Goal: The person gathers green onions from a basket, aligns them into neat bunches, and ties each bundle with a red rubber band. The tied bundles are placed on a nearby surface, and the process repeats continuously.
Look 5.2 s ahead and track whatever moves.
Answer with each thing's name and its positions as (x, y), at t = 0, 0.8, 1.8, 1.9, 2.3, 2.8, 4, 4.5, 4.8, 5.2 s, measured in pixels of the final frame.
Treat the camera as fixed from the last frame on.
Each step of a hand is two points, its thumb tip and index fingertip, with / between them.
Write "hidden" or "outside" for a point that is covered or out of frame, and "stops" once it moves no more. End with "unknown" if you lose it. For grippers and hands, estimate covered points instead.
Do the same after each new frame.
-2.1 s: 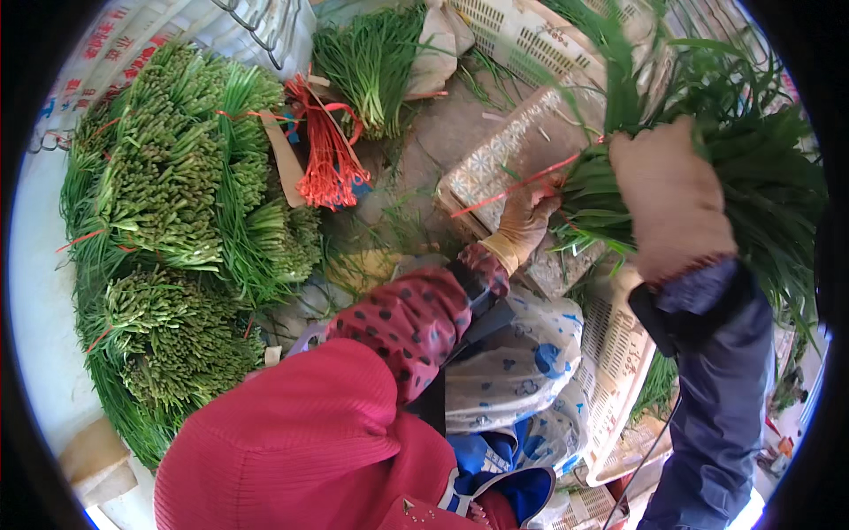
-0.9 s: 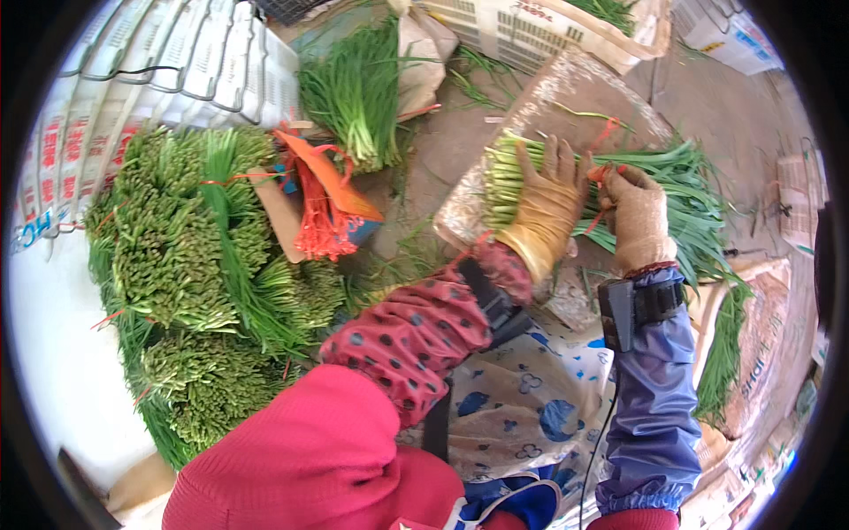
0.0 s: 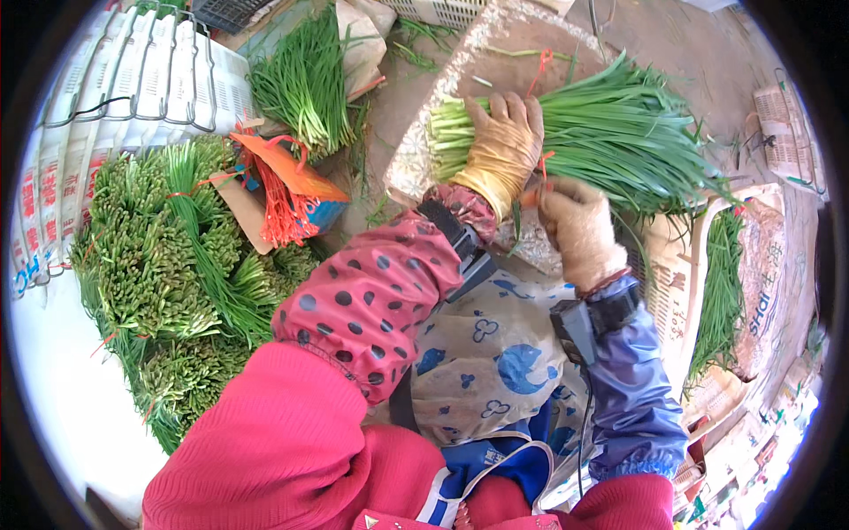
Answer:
tied bundle of green onions: (570, 136) (592, 153) (46, 395) (45, 382) hidden hidden hidden hidden hidden hidden
cream plastic basket of green onions with sack lining: (716, 291) (716, 291) (719, 309) (719, 310) (719, 320) (714, 309) (685, 272) (697, 282) (707, 301) (707, 301)
loose bunch of green onions: hidden hidden hidden hidden hidden hidden (684, 208) (740, 280) (740, 314) (742, 326)
left hand: (524, 133)/(521, 99) (546, 199)/(554, 149) unknown
right hand: (541, 196)/(530, 191) (542, 220)/(533, 196) unknown

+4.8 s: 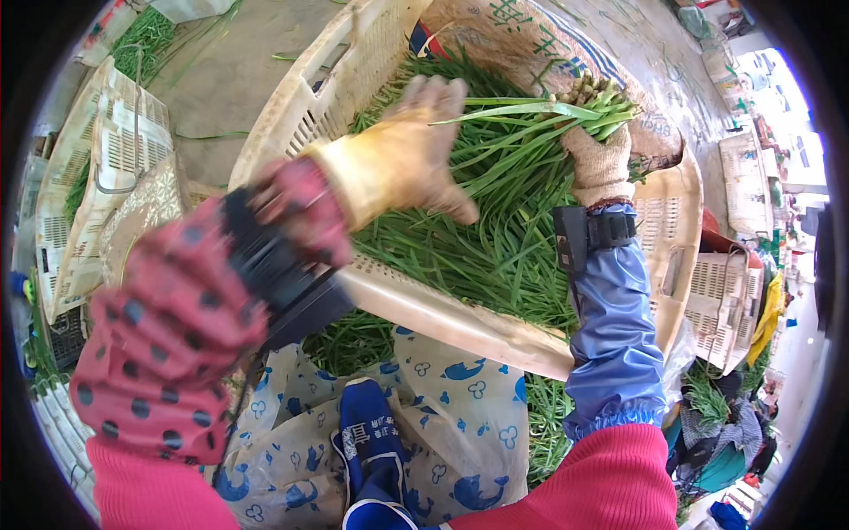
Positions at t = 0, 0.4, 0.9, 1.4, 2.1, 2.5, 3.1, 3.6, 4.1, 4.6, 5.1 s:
loose bunch of green onions: (544, 132) (562, 140) (646, 178) (500, 501) outside outside (54, 392) (83, 392) (51, 393) outside outside
left hand: (456, 212)/(452, 81) (575, 183)/(594, 127) (453, 261)/(447, 142) (335, 510)/(452, 489) outside outside (90, 413)/(69, 363) (94, 387)/(56, 340) outside/(282, 497) outside outside
right hand: (562, 118)/(576, 96) (558, 93)/(565, 71) (678, 133)/(689, 130) outside outside outside (74, 450)/(58, 395) unknown

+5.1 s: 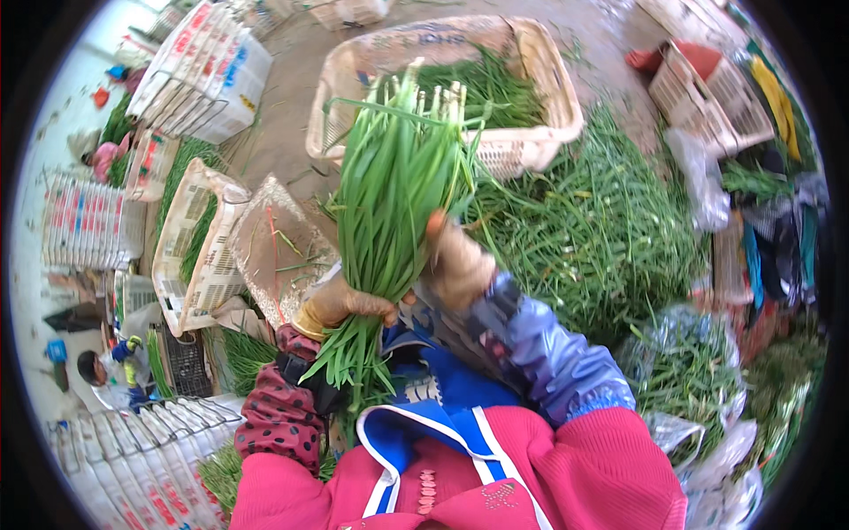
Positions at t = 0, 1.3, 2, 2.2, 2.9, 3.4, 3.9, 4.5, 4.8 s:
loose bunch of green onions: (391, 219) (396, 278) (387, 279) (394, 279) (395, 273) (390, 284) (399, 264) (408, 272) (420, 272)
left hand: (392, 311)/(407, 280) (358, 371)/(369, 346) (343, 385)/(355, 359) (342, 386)/(355, 357) (348, 378)/(358, 355) (346, 384)/(356, 359) (367, 362)/(371, 324) (380, 372)/(390, 316) (383, 365)/(394, 325)
right hand: (435, 209)/(405, 205) (532, 215)/(537, 199) (563, 222)/(563, 218) (528, 231)/(522, 200) (572, 209)/(584, 191) (556, 208)/(550, 196) (485, 364)/(472, 366) (659, 188)/(644, 171) (502, 244)/(503, 224)

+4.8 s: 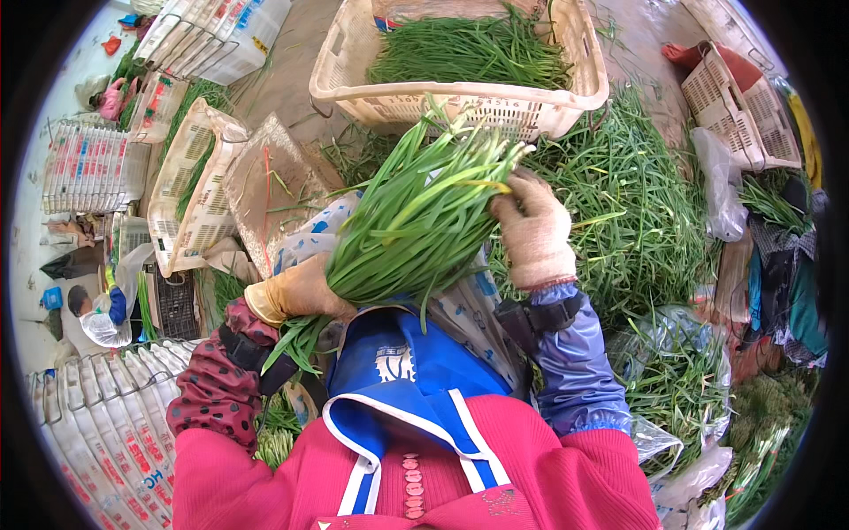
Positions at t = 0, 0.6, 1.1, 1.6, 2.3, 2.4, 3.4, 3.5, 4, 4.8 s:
loose bunch of green onions: (409, 223) (406, 240) (419, 262) (403, 284) (408, 293) (407, 294) (395, 275) (396, 275) (388, 287) (390, 272)
left hand: (356, 319)/(374, 277) (351, 315)/(366, 280) (352, 307)/(363, 290) (327, 309)/(382, 274) (340, 298)/(384, 274) (336, 296)/(385, 272) (311, 291)/(356, 265) (314, 294)/(355, 267) (311, 302)/(358, 281) (317, 315)/(327, 276)
right hand: (503, 204)/(507, 183) (494, 216)/(485, 180) (516, 206)/(535, 178) (600, 226)/(615, 214) (586, 205)/(591, 204) (594, 210)/(602, 205) (706, 240)/(702, 228) (587, 223)/(581, 201) (553, 197)/(545, 196) (483, 224)/(473, 165)

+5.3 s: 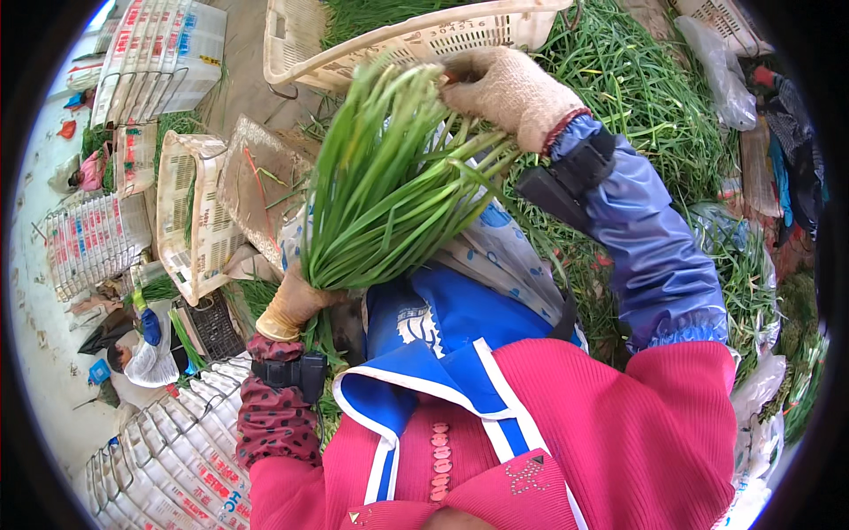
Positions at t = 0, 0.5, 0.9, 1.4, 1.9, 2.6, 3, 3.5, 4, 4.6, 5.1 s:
loose bunch of green onions: (378, 192) (382, 193) (385, 192) (375, 205) (389, 203) (387, 210) (402, 201) (393, 206) (341, 181) (334, 188) (345, 189)
left hand: (349, 296)/(347, 252) (356, 286)/(350, 247) (356, 285)/(353, 249) (360, 287)/(359, 255) (356, 286)/(354, 252) (352, 288)/(356, 258) (352, 287)/(356, 256) (345, 312)/(348, 253) (322, 312)/(337, 283) (320, 314)/(334, 277) (325, 322)/(347, 284)
right hand: (457, 90)/(451, 76) (500, 190)/(496, 121) (587, 79)/(575, 72) (451, 159)/(451, 145) (501, 97)/(499, 84) (429, 140)/(427, 141) (496, 65)/(489, 50) (432, 94)/(439, 94) (547, 67)/(555, 63) (448, 19)/(448, 8) (384, 106)/(372, 86)

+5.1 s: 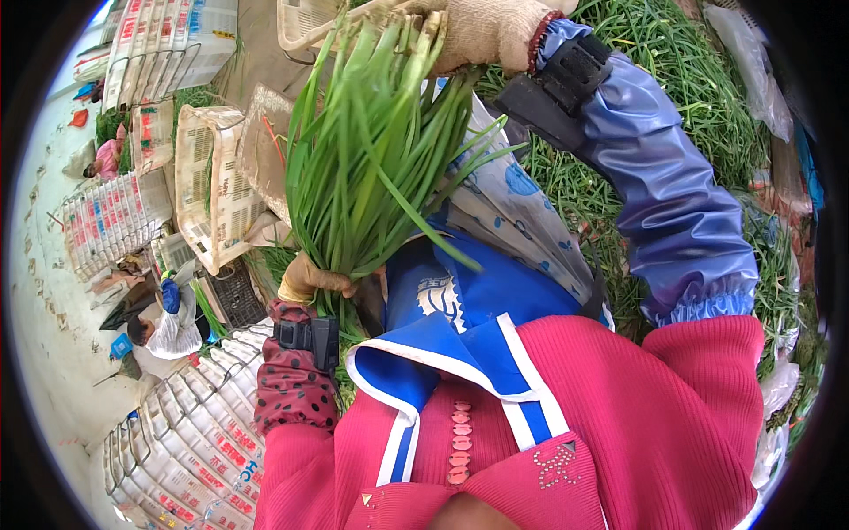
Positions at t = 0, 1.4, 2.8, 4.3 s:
loose bunch of green onions: (365, 152) (361, 160) (358, 161) (448, 206)
left hand: (343, 291)/(367, 251) (347, 279)/(351, 241) (348, 288)/(358, 230) (432, 226)/(443, 189)
right hand: (404, 64)/(391, 45) (509, 104)/(471, 76) (492, 108)/(475, 95) (510, 167)/(502, 100)

